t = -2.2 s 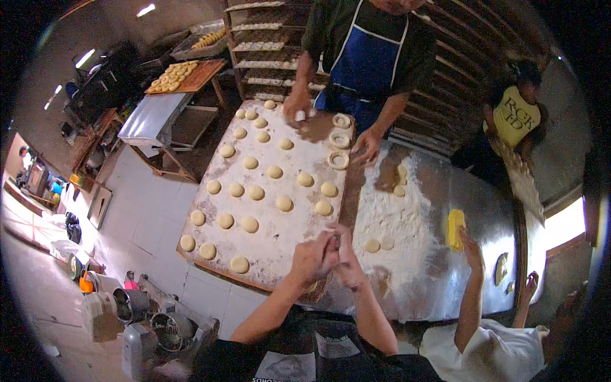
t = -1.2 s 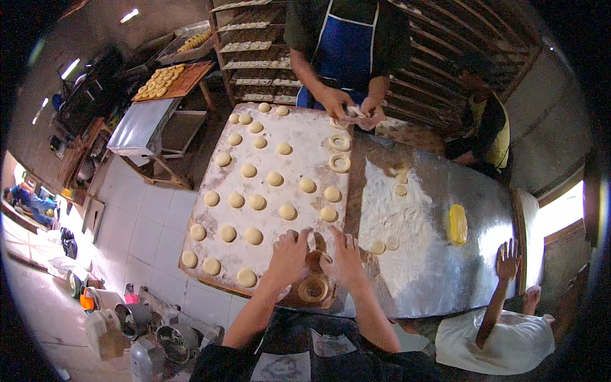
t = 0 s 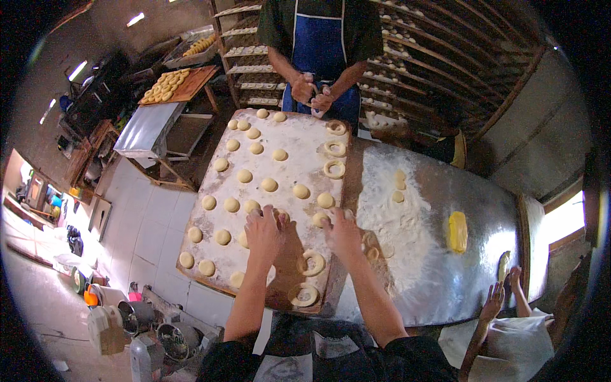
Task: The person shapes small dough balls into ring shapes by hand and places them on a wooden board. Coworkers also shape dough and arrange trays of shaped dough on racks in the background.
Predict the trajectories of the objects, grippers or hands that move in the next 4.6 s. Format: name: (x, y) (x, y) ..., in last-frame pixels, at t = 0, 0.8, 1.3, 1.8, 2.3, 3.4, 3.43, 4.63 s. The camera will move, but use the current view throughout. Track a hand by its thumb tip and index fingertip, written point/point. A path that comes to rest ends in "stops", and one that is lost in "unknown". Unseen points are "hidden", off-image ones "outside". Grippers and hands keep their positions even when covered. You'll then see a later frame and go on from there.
dough piece shaped into a ring: (321, 220) (399, 237) (409, 237) (402, 262) (368, 261) (322, 222) (322, 223) (321, 230)
dough piece shaped into a ring: (278, 215) (381, 227) hidden hidden hidden hidden hidden (370, 254)
left hand: (282, 223)/(272, 214) (373, 222)/(376, 210) (397, 245)/(400, 231) (393, 243)/(387, 239) (361, 244)/(354, 237) (316, 217)/(308, 195) (314, 221)/(308, 197) (319, 250)/(312, 227)
right hand: (325, 221)/(334, 210) (394, 238)/(399, 231) (398, 235)/(409, 214) (433, 239)/(396, 225) (386, 244)/(364, 225) (329, 221)/(348, 196) (329, 224)/(346, 197) (369, 254)/(374, 246)

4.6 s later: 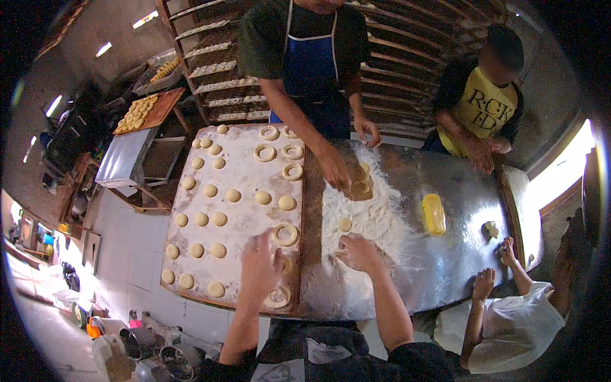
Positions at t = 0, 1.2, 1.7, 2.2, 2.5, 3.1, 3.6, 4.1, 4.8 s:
dough piece shaped into a ring: (341, 252) (340, 273) (285, 300) (262, 291) (254, 292) (245, 294) stops
dough piece shaped into a ring: (218, 250) (218, 250) (218, 250) (218, 250) (218, 250) (218, 250) (254, 257) (379, 245) (353, 258)
dough piece shaped into a ring: (216, 288) (216, 288) (216, 288) (216, 288) (216, 288) (223, 283) (229, 279) (351, 252) (356, 260)
left hand: (285, 254)/(275, 233) (332, 265)/(328, 260) (272, 282)/(273, 277) (247, 275)/(246, 271) (243, 267)/(233, 262) (238, 290)/(221, 273) (242, 284)/(232, 274) (353, 262)/(354, 251) (342, 259)/(342, 243)
right hand: (341, 252)/(345, 243) (341, 266)/(333, 243) (283, 281)/(278, 254) (261, 282)/(261, 251) (245, 267)/(265, 241) (247, 277)/(245, 251) (259, 259)/(260, 242) (378, 245)/(382, 237) (364, 257)/(349, 236)

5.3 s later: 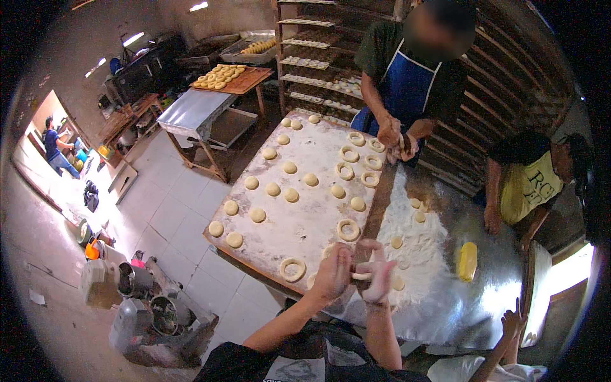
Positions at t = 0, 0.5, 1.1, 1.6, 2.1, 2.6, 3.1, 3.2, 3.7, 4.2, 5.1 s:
dough piece shaped into a ring: (361, 275) (332, 261) (321, 249) (307, 242) stops
dough piece shaped into a ring: (398, 283) (398, 283) (398, 283) (398, 283) (395, 285) (405, 276) (406, 266) (407, 269) (380, 268) (338, 234) (328, 215)
left hand: (352, 252)/(350, 252) (321, 243)/(322, 245) (321, 232)/(319, 233) (297, 236)/(293, 216) (377, 276)/(378, 268) (401, 278)/(394, 274) (398, 268)/(400, 254) (399, 272)/(399, 256) (369, 253)/(367, 249) (338, 229)/(336, 226) (316, 211)/(312, 193)
right hand: (378, 261)/(367, 241) (353, 249)/(338, 230) (332, 231)/(333, 218) (316, 243)/(333, 214) (395, 285)/(401, 283) (398, 282)/(408, 266) (409, 270)/(404, 249) (418, 262)/(407, 248) (393, 252)/(376, 240) (346, 234)/(351, 216) (339, 215)/(358, 194)

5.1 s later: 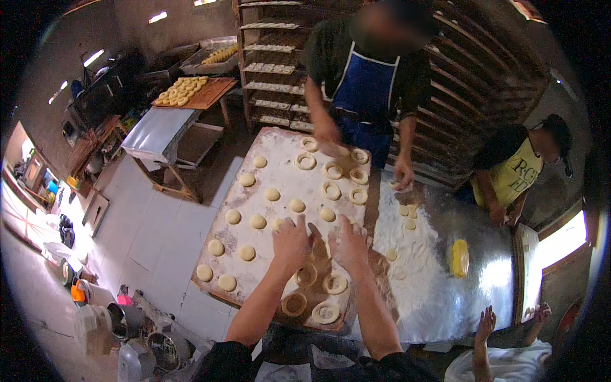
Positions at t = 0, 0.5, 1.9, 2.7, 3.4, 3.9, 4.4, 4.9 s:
dough piece shaped into a ring: (327, 214) (327, 214) (423, 270) (401, 272) (365, 248) (362, 233) (353, 219) (351, 228)
left hand: (305, 237)/(299, 218) (304, 240)/(304, 219) (418, 272)/(412, 266) (389, 255)/(382, 252) (360, 239)/(358, 237) (360, 227)/(357, 225) (349, 201)/(338, 190) (332, 226)/(329, 206)
right hand: (330, 237)/(347, 213) (327, 240)/(336, 217) (412, 272)/(416, 260) (405, 258)/(389, 247) (387, 246)/(364, 226) (377, 225)/(370, 210) (357, 208)/(381, 195) (378, 247)/(390, 230)

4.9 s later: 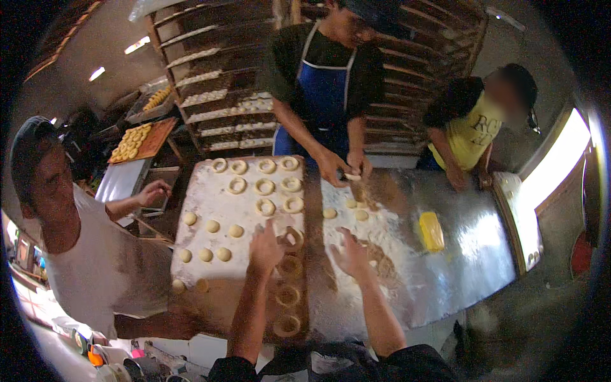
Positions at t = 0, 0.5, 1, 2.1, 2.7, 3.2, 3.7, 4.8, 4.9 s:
dough piece shaped into a ring: hidden (360, 274) (379, 273) (308, 271) (266, 239) (267, 224) (257, 236) stops
dough piece shaped into a ring: (346, 253) (346, 253) (346, 253) (346, 253) hidden hidden hidden (364, 286) (369, 289)
left hand: (279, 240)/(271, 221) (352, 274)/(347, 268) (369, 278)/(364, 268) (295, 253)/(294, 251) (273, 232)/(274, 235) (261, 217)/(256, 211) (252, 272)/(247, 263) (366, 295)/(363, 283) (366, 294)/(363, 283)
right hand: (331, 248)/(340, 228) (357, 269)/(361, 259) (369, 264)/(375, 241) (328, 240)/(304, 235) (281, 231)/(278, 222) (274, 224)/(280, 210) (354, 299)/(361, 284) (369, 293)/(363, 272) (369, 296)/(359, 277)

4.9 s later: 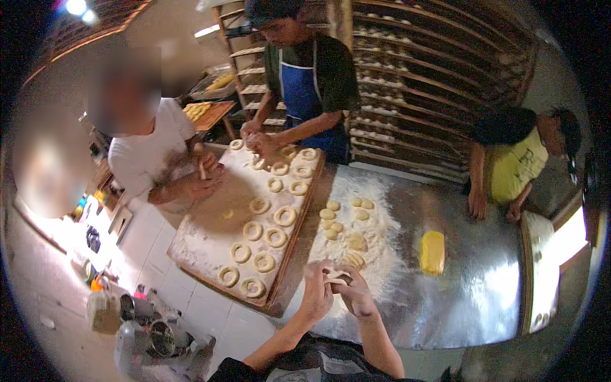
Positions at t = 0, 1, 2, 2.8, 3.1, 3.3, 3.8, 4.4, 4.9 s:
dough piece shaped into a ring: (337, 278) (231, 266) (213, 261) (212, 266) stops
dough piece shaped into a ring: (354, 259) (354, 259) (354, 259) (354, 259) (363, 254) (360, 262) (362, 278) (315, 277) (272, 275)
left hand: (334, 283)/(333, 269) (232, 255)/(233, 253) (211, 252)/(200, 245) (210, 265)/(201, 247) (286, 277)/(289, 265) (333, 286)/(335, 277) (361, 284)/(356, 274) (300, 272)/(305, 260) (264, 259)/(269, 256)
right hand: (337, 287)/(337, 266) (244, 247)/(238, 236) (227, 253)/(234, 224) (306, 262)/(311, 250) (360, 259)/(363, 249) (356, 267)/(362, 259) (361, 282)/(371, 263) (341, 269)/(330, 257) (274, 264)/(269, 244)

